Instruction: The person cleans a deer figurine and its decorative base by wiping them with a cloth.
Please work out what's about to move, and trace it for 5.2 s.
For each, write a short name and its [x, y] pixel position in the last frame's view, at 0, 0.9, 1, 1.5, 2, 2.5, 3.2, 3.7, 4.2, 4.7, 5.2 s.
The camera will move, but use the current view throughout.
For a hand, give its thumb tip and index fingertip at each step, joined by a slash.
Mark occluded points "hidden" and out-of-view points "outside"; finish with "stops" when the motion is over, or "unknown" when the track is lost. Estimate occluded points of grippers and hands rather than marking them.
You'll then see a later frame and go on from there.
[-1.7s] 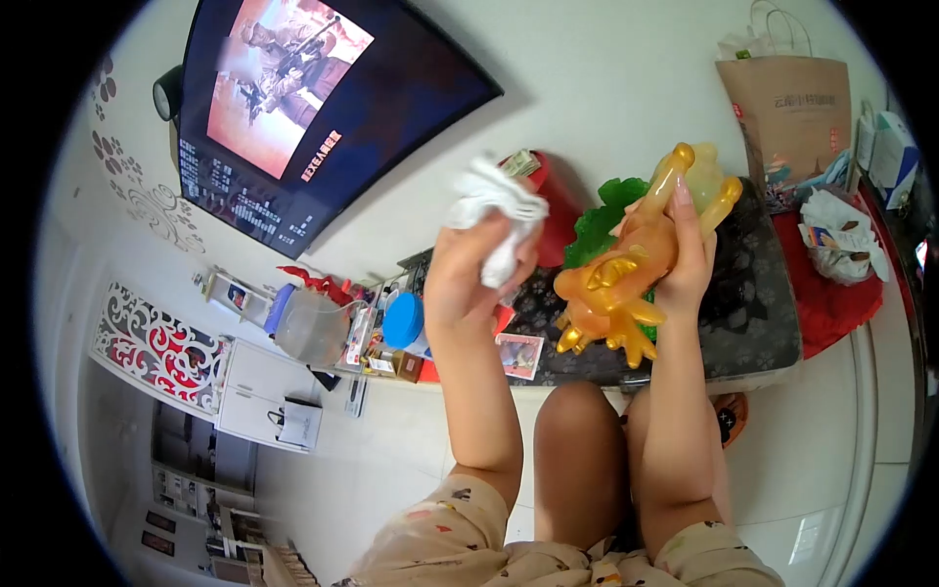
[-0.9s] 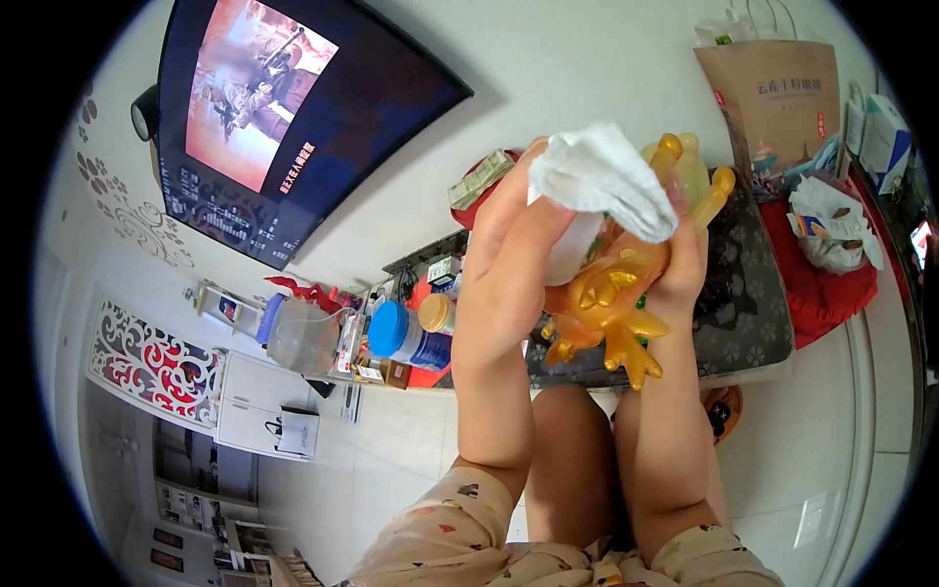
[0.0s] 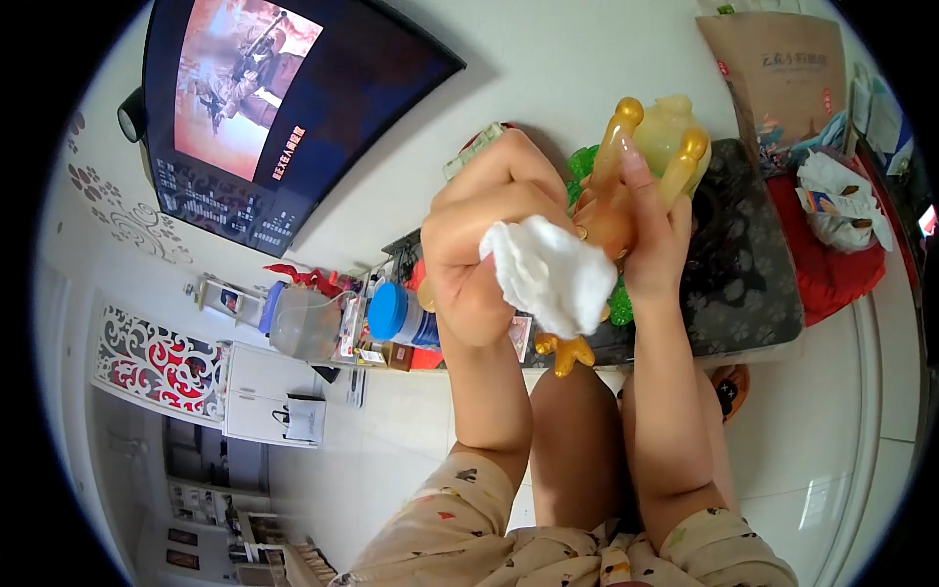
golden orange deer figurine: [607, 223] [602, 229] [601, 228] [591, 229] [585, 234] [608, 231] [600, 277] [604, 245] [602, 245] [606, 238] [618, 231]
white cloth: [552, 273] [581, 297] [579, 309] [587, 294] [558, 286] [568, 274] [582, 215] [511, 153] [492, 198] [512, 233] [502, 279]
left hand: [552, 267]/[569, 229] [545, 316]/[575, 280] [530, 318]/[570, 274] [498, 298]/[546, 270] [478, 254]/[508, 230] [493, 211]/[557, 239] [552, 231]/[567, 189] [492, 161]/[488, 133] [474, 215]/[463, 161] [485, 259]/[493, 219] [495, 325]/[485, 286]
right hand: [628, 154]/[605, 160] [637, 152]/[598, 174] [635, 152]/[596, 175] [624, 149]/[591, 180] [609, 153]/[582, 183] [630, 153]/[597, 178] [658, 156]/[615, 173] [658, 158]/[621, 165] [654, 156]/[621, 164] [659, 154]/[627, 155] [650, 149]/[596, 175]

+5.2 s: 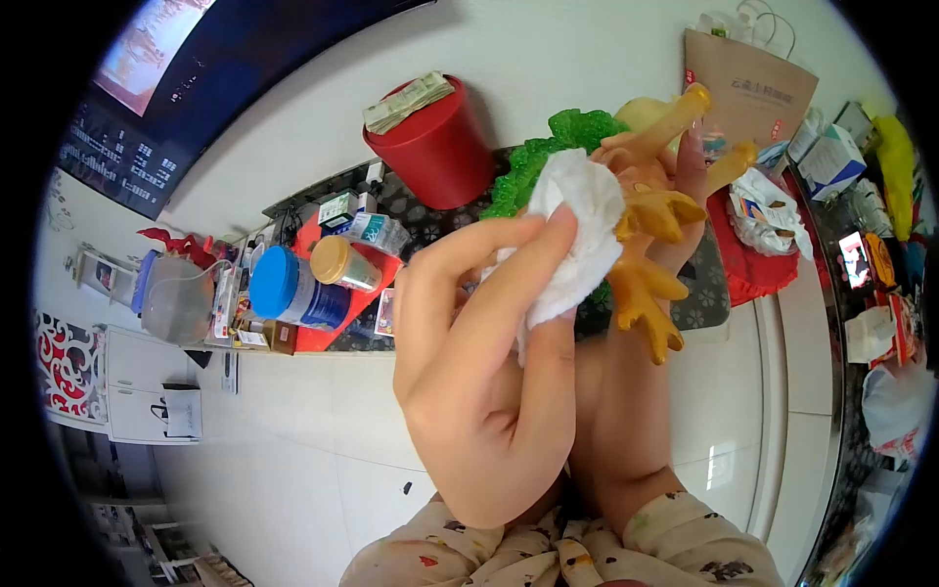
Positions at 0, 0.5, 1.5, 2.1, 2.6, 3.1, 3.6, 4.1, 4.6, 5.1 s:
golden orange deer figurine: [643, 203] [605, 210] [603, 204] [606, 203] [605, 204] [619, 209] [602, 197] [607, 195] [611, 201] [596, 201]
white cloth: [572, 235] [601, 328] [630, 336] [565, 344] [557, 346] [645, 375] [547, 326] [570, 314] [587, 339] [551, 353]
left hand: [541, 300]/[550, 242] [583, 396]/[578, 332] [632, 378]/[591, 319] [597, 370]/[556, 300] [597, 366]/[556, 302] [627, 364]/[618, 321] [591, 349]/[579, 293] [616, 343]/[590, 269] [624, 378]/[620, 293] [625, 389]/[579, 326]
right hand: [703, 133]/[627, 139] [711, 139]/[638, 140] [681, 131]/[613, 139] [680, 133]/[616, 133] [679, 132]/[615, 136] [688, 135]/[627, 141] [673, 131]/[629, 127] [674, 134]/[632, 126] [675, 140]/[637, 133] [663, 135]/[623, 130]

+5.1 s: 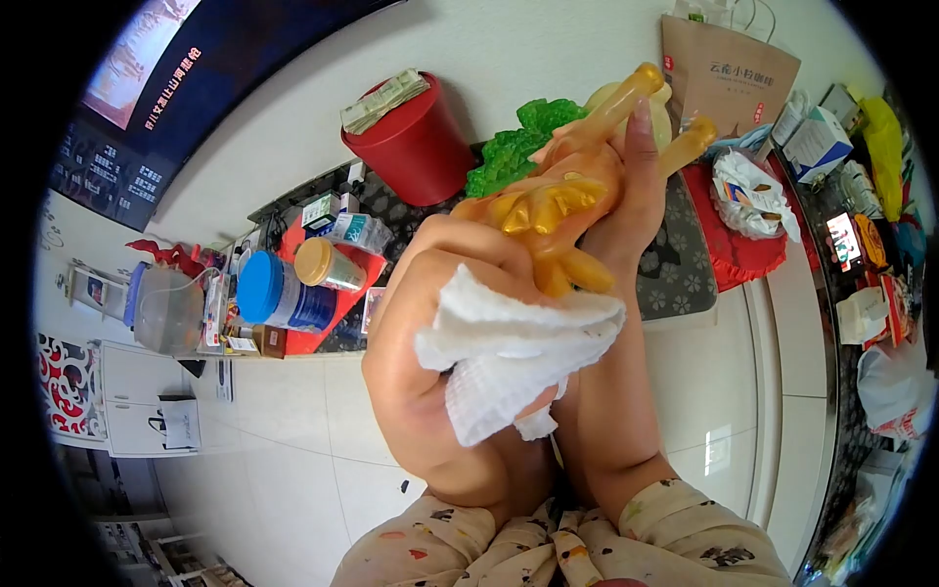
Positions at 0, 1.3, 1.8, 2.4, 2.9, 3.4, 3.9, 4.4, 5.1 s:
white cloth: [514, 340] [486, 306] [497, 344] [489, 347] [469, 303] [496, 322] [522, 367] [399, 281] [518, 374]
left hand: [593, 375]/[540, 312] [527, 340]/[493, 267] [568, 385]/[533, 307] [560, 365]/[514, 314] [521, 315]/[461, 259] [560, 365]/[511, 279] [603, 391]/[563, 328] [435, 299]/[413, 213] [601, 367]/[559, 329]
right hand: [633, 118]/[593, 116] [632, 112]/[586, 114] [634, 113]/[588, 115] [633, 116]/[590, 118] [630, 114]/[585, 112] [637, 114]/[589, 115] [643, 124]/[603, 121] [650, 119]/[584, 128] [662, 122]/[589, 132]

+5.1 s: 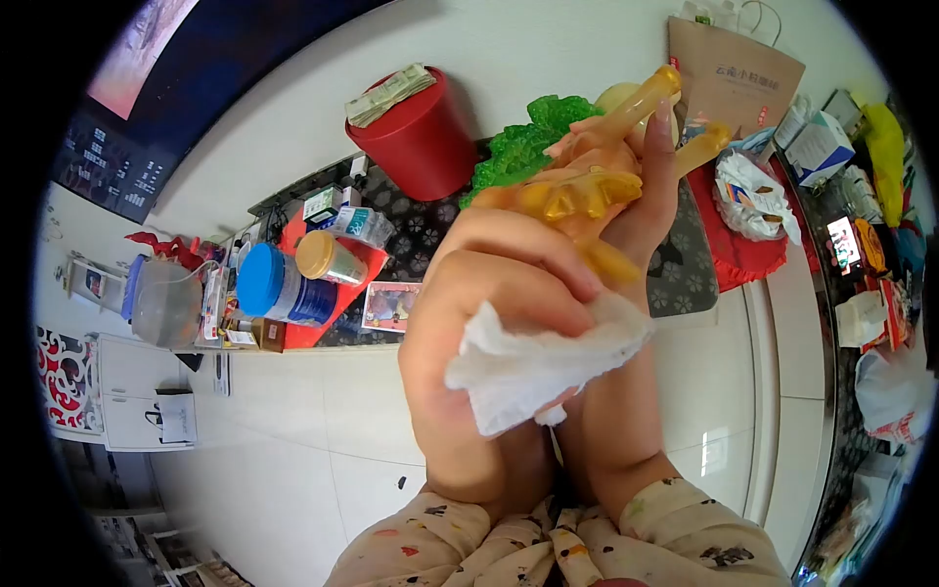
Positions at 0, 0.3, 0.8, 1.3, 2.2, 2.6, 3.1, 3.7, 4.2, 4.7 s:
golden orange deer figurine: [584, 188] [585, 185] [573, 186] [575, 185] [564, 186] [545, 190] [548, 188] [514, 185] [524, 191] [519, 191]
white cloth: [536, 364] [536, 370] [512, 366] [512, 345] [501, 353] [413, 397] [535, 396] [472, 357] [483, 381] [443, 351]
left hand: [618, 357]/[579, 318] [624, 378]/[569, 327] [615, 364]/[548, 323] [586, 358]/[533, 302] [587, 369]/[527, 313] [461, 367]/[379, 328] [599, 350]/[561, 332] [538, 315]/[445, 285] [499, 355]/[481, 321] [489, 351]/[451, 304]
right hand: [672, 120]/[600, 129] [673, 118]/[599, 128] [660, 120]/[590, 131] [662, 119]/[593, 131] [653, 117]/[585, 129] [636, 111]/[580, 124] [642, 110]/[584, 119] [590, 104]/[544, 120] [594, 104]/[547, 130] [593, 102]/[546, 122]

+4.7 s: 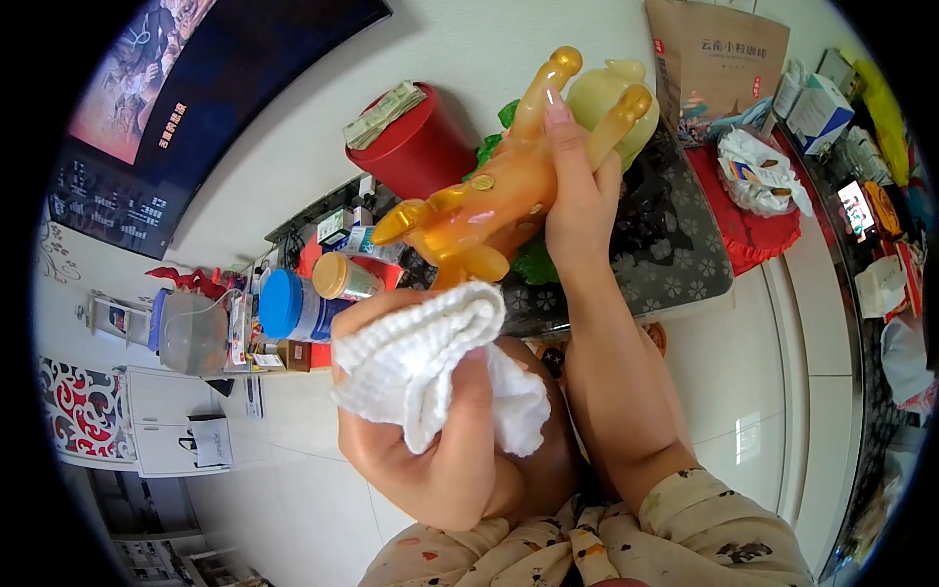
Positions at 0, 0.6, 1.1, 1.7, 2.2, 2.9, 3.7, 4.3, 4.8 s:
white cloth: [428, 357] [416, 337] [439, 359] [426, 337] [428, 346] [418, 344] [437, 377] [426, 346] [438, 370]
left hand: [473, 354]/[431, 312] [465, 325]/[412, 294] [456, 348]/[434, 305] [478, 346]/[444, 294] [490, 365]/[462, 297] [479, 337]/[434, 289] [481, 331]/[426, 291] [487, 310]/[428, 286] [475, 319]/[425, 289]
right hand: [556, 99]/[517, 125] [556, 99]/[518, 128] [561, 102]/[521, 130] [560, 100]/[520, 124] [557, 108]/[533, 113] [558, 103]/[515, 124] stops

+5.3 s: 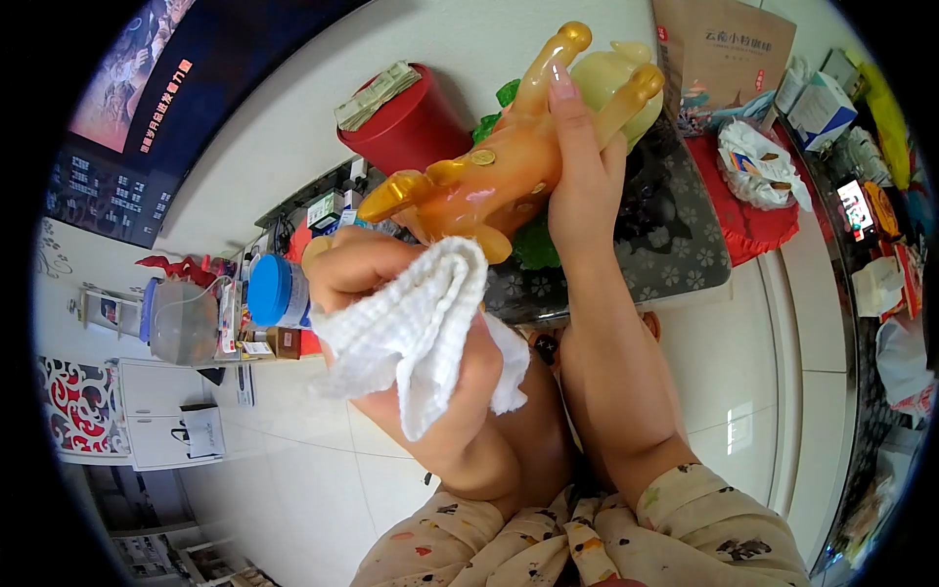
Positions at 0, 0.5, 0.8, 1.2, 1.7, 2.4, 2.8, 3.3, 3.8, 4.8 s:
white cloth: [418, 330] [428, 356] [421, 347] [425, 348] [419, 344] [433, 366] [417, 342] [420, 346] [408, 325] [282, 378]
left hand: [463, 281]/[396, 253] [488, 310]/[396, 267] [482, 306]/[407, 272] [482, 293]/[404, 262] [491, 301]/[438, 269] [518, 359]/[447, 285] [486, 292]/[438, 269] [492, 327]/[437, 276] [495, 298]/[445, 273] [303, 384]/[255, 260]
right hand: [567, 73]/[518, 100] [564, 77]/[518, 105] [562, 79]/[517, 107] [561, 80]/[520, 108] [561, 76]/[519, 105] [561, 80]/[517, 108] [562, 79]/[517, 106] [563, 79]/[518, 106] [562, 77]/[518, 104] [564, 87]/[540, 91]

